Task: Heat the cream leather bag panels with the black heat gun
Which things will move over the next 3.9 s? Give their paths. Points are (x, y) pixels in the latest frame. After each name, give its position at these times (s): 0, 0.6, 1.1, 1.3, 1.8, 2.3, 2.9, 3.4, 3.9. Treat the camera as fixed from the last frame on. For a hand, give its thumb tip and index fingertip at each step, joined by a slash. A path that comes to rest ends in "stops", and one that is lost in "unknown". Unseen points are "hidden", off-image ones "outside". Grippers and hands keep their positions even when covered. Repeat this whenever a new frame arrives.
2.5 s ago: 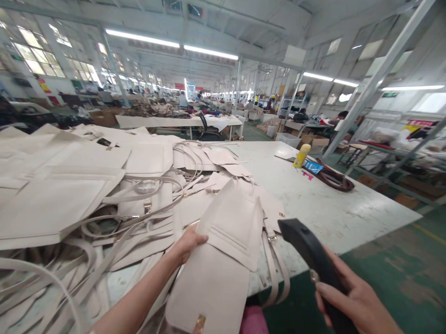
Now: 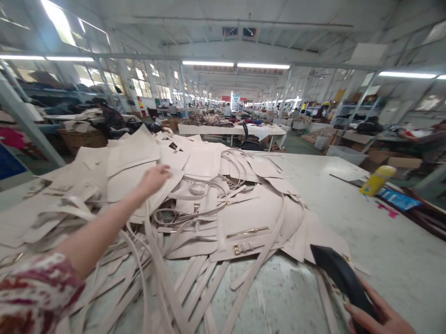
black heat gun: hidden hidden hidden (283, 292) (260, 264) (287, 325) outside outside hidden
cream leather panel with zipper and buckles: (233, 227) (256, 250) (252, 290) (249, 289) (246, 287) (250, 293) stops
left hand: (176, 174)/(174, 166) (256, 281)/(258, 277) outside outside outside outside/(228, 284) outside/(231, 288) (217, 332)/(231, 289) outside/(286, 331)

